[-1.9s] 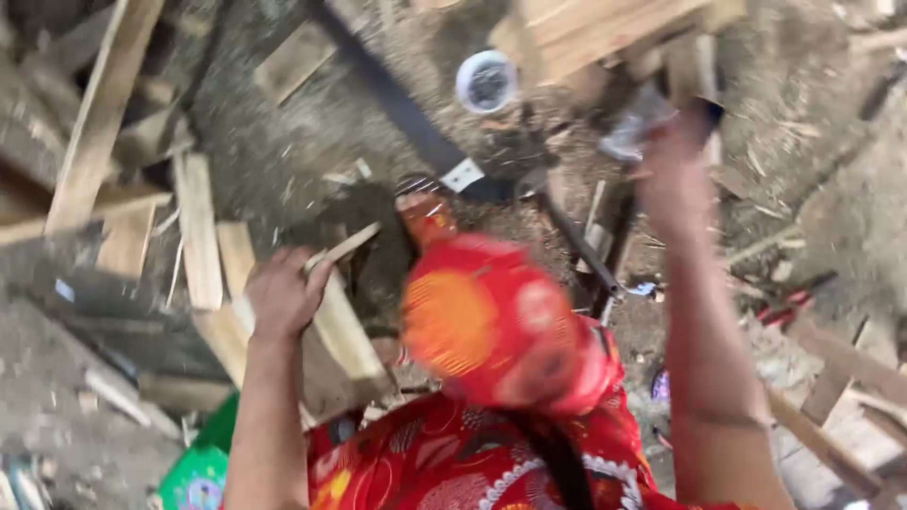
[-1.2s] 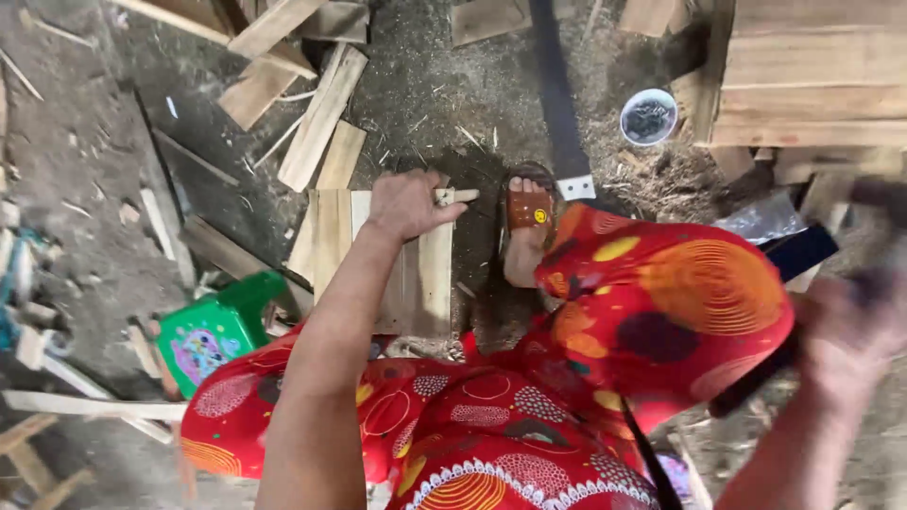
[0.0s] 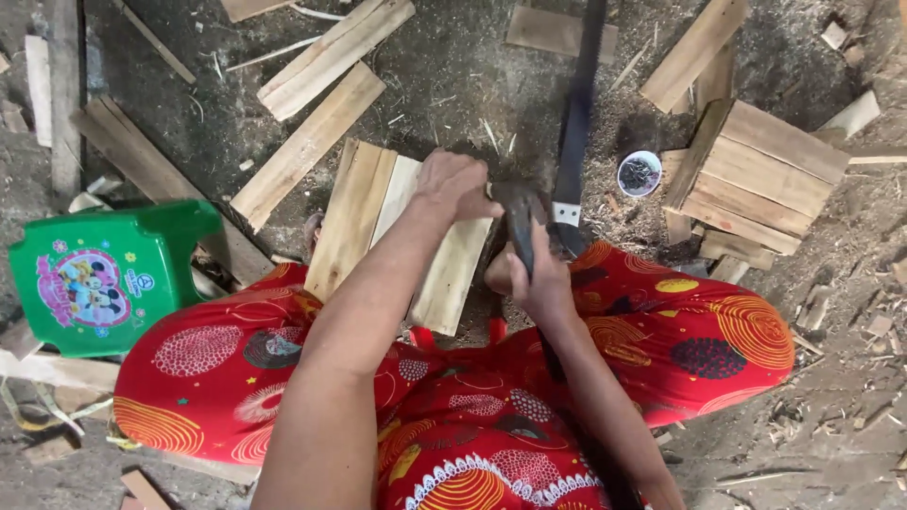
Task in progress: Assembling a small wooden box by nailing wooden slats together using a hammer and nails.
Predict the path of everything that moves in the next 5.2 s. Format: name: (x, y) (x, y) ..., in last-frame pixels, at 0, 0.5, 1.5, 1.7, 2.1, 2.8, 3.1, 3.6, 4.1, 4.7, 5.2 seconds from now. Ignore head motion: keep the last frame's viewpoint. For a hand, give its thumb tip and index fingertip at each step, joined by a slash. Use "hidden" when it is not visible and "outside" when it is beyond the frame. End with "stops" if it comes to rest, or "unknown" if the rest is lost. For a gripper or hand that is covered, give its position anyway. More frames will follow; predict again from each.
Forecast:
small slatted wooden box: (400, 234) (409, 240) (428, 247) (414, 243) (399, 240) (411, 236) (409, 232) (409, 230) (398, 232) (407, 244) (414, 241)
black claw hammer: (536, 269) (541, 269) (506, 252) (508, 249) (507, 246) (513, 263) (514, 266) (531, 262) (715, 372) hidden hidden
left hand: (504, 214)/(473, 193) (505, 211)/(485, 192) (466, 199)/(470, 190) (460, 192)/(469, 190) (469, 183)/(474, 193) (494, 192)/(507, 191) (493, 185)/(504, 187) (495, 183)/(499, 183) (492, 197)/(489, 205) (379, 146)/(369, 136) (370, 159)/(373, 153)
right hand: (502, 258)/(525, 214) (531, 231)/(554, 201) (500, 258)/(519, 215) (498, 268)/(518, 222) (497, 256)/(508, 213) (526, 252)/(552, 210) (515, 266)/(537, 232) (512, 272)/(539, 253) (706, 352)/(756, 305) (675, 330)/(689, 327) (733, 283)/(743, 264)

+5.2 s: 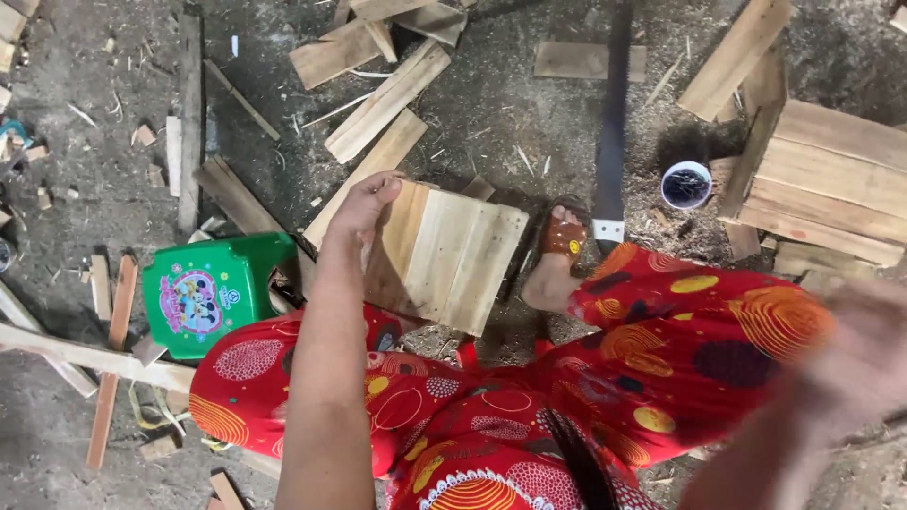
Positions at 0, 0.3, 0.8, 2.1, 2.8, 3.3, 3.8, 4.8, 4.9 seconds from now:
small slatted wooden box: (442, 255) (440, 264) (445, 245) (455, 234) (453, 230) (450, 235) (445, 239) stops
left hand: (400, 182)/(405, 178) (399, 196)/(399, 188) (397, 180)/(398, 171) (509, 202)/(506, 200) (508, 199)/(500, 197) (504, 199)/(508, 194) (494, 198)/(497, 196) (505, 202)/(512, 192) (503, 202)/(511, 191)
right hand: (767, 280)/(777, 259) (508, 229)/(533, 191) (523, 230)/(532, 205) (686, 203)/(687, 177) (690, 184)/(692, 190) (633, 224)/(635, 214) (523, 191)/(521, 187) (513, 198)/(512, 194) (514, 199)/(512, 195)

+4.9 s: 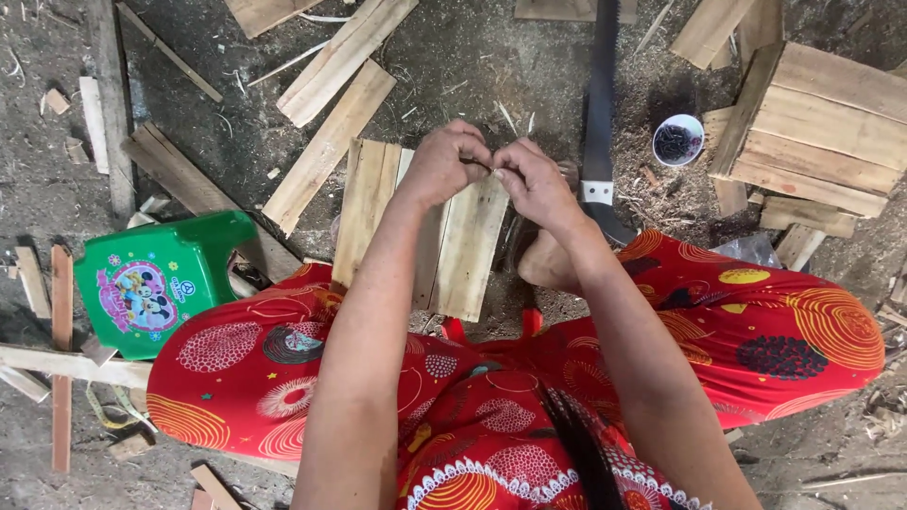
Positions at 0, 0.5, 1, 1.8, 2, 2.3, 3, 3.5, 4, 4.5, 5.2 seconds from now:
black claw hammer: hidden hidden hidden hidden (772, 410) (867, 440) (541, 239) (558, 235) (534, 235) (531, 244) (561, 242)
left hand: (486, 176)/(494, 164) (499, 174)/(493, 171) (490, 171)/(486, 174) (489, 175)/(483, 174) (494, 183)/(484, 180) (493, 182)/(487, 185) (502, 168)/(496, 175) (500, 179)/(490, 166) (494, 173)/(487, 179) (483, 180)/(483, 187) (486, 189)/(487, 176)
right hand: (498, 173)/(495, 169) (497, 171)/(495, 167) (871, 303)/(840, 306) (629, 324)/(654, 323) (762, 379)/(808, 372) (810, 394)/(855, 401) (515, 248)/(548, 195) (526, 243)/(566, 190) (507, 247)/(534, 191) (509, 255)/(537, 196) (520, 254)/(545, 219)

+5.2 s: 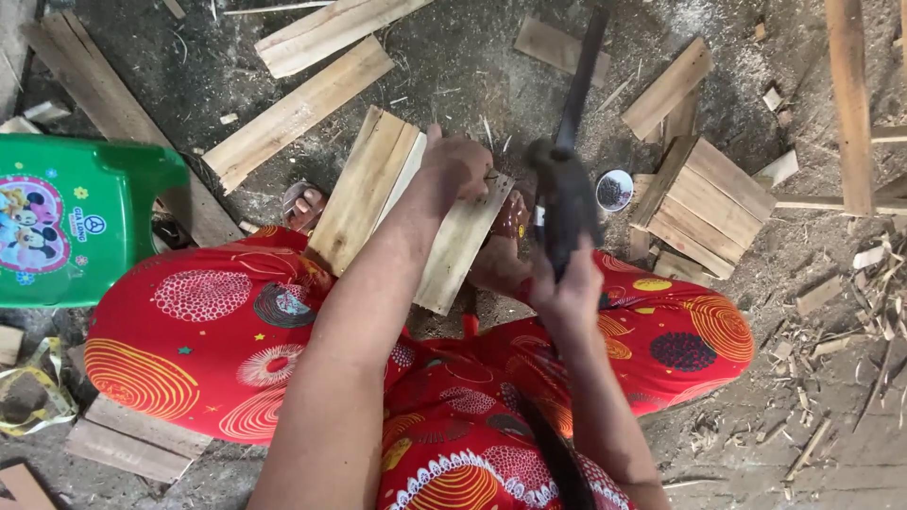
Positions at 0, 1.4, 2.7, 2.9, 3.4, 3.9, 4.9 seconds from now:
small slatted wooden box: (410, 208) (410, 208) (411, 211) (409, 211) (408, 206) (409, 210) (434, 214)
black claw hammer: (564, 248) (590, 254) (549, 250) (530, 244) (517, 236) (530, 242) (587, 407)
left hand: (482, 189)/(482, 177) (485, 187)/(482, 179) (495, 181)/(479, 174) (482, 172)/(476, 175) (481, 174)/(473, 177) (474, 167)/(469, 174) (496, 209)/(496, 206)
right hand: (525, 252)/(551, 225) (555, 254)/(574, 247) (520, 260)/(540, 256) (507, 260)/(534, 235) (497, 246)/(522, 219) (511, 248)/(547, 211) (599, 394)/(612, 399)

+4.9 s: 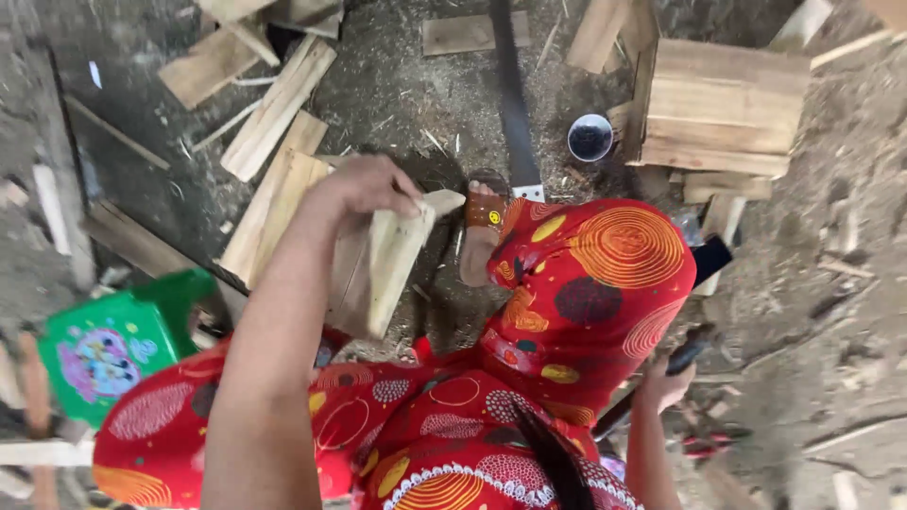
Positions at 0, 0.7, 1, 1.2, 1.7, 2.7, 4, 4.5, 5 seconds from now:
small slatted wooden box: (361, 244) (365, 193) (371, 195) (354, 213) (369, 215) (378, 233) (423, 227) (429, 207) (435, 193)
black claw hammer: (659, 375) hidden hidden hidden hidden hidden (649, 251) stops
left hand: (417, 217)/(424, 212) (429, 247)/(428, 235) (394, 224)/(381, 231) (288, 169)/(264, 160) (341, 164)/(334, 143) (421, 157)/(415, 142) (447, 144)/(417, 148) (436, 159)/(414, 181) (440, 138)/(424, 162)
right hand: (667, 356)/(688, 358) (485, 223)/(482, 201) (379, 193)/(371, 180) (370, 202)/(368, 181) (379, 171)/(377, 177) (417, 191)/(409, 197) unknown

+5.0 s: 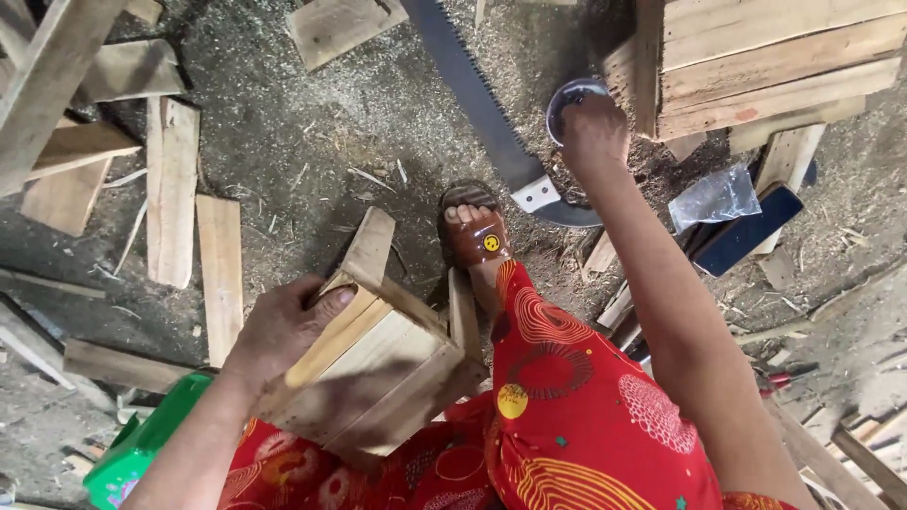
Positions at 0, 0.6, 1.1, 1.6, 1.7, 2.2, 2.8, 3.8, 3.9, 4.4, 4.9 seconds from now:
small slatted wooden box: (371, 361) (358, 409) (367, 383) (365, 359) (367, 360) (370, 364) (366, 365) (374, 352) (373, 353) (365, 366) (366, 372)
small metal nail: hidden hidden (291, 320) (307, 309) (322, 309) (338, 313) (338, 313) (313, 310) (318, 312) (350, 315) (351, 316)
left hand: (350, 296)/(350, 297) (347, 321)/(330, 295) (288, 320)/(296, 313) (304, 308)/(313, 305) (319, 307)/(322, 306) (339, 311)/(341, 309) (341, 308)/(343, 308) (307, 310)/(315, 306) (311, 312)/(322, 309) (351, 317)/(351, 317) (348, 314)/(352, 311)
right hand: (574, 125)/(571, 119) (408, 291)/(398, 291) (363, 278)/(321, 269) (385, 277)/(347, 272) (396, 277)/(343, 270) (398, 287)/(344, 268) (387, 291)/(341, 268) (385, 291)/(343, 277) (385, 291)/(346, 274) (383, 297)/(345, 272) (381, 303)/(347, 265)

